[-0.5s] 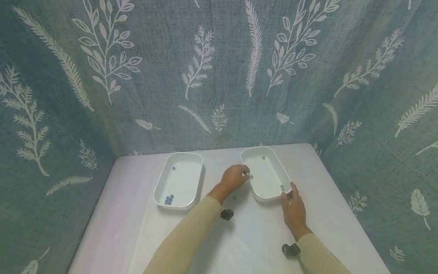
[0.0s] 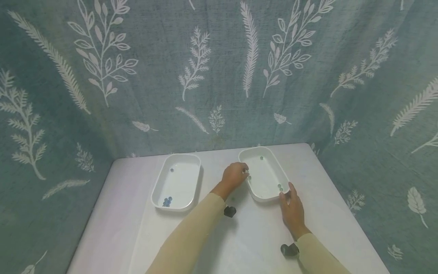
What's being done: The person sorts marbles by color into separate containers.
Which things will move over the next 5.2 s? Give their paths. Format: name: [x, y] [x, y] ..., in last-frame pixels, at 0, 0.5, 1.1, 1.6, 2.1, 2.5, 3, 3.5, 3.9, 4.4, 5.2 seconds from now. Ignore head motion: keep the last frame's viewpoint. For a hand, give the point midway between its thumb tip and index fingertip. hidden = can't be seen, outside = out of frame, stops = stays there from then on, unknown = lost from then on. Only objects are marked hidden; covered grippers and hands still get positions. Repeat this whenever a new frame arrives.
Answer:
green glass marble: [244, 171] [245, 170] [255, 173] stops
green glass marble: [232, 199] [232, 199] [232, 199] [232, 199] [232, 199] [232, 199] [232, 198] [232, 197] [229, 197] [230, 192] [243, 187]
left hand: [242, 171] [241, 171] [241, 171] [240, 173] [235, 178] [233, 186] [232, 197] [230, 198] [227, 198] [228, 193] [243, 187]

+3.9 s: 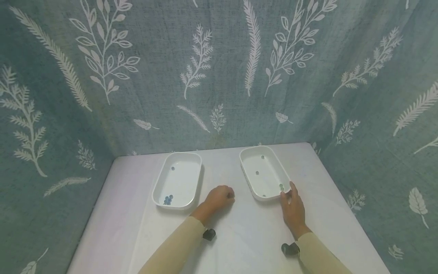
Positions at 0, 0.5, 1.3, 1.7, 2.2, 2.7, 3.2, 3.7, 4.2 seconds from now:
green glass marble: [230, 196] [231, 191] [245, 186] [248, 186] [249, 184] [251, 186] [253, 188] [253, 189] [273, 176]
left hand: [228, 197] [229, 192] [245, 186] [247, 185] [248, 184] [250, 187] [253, 190] stops

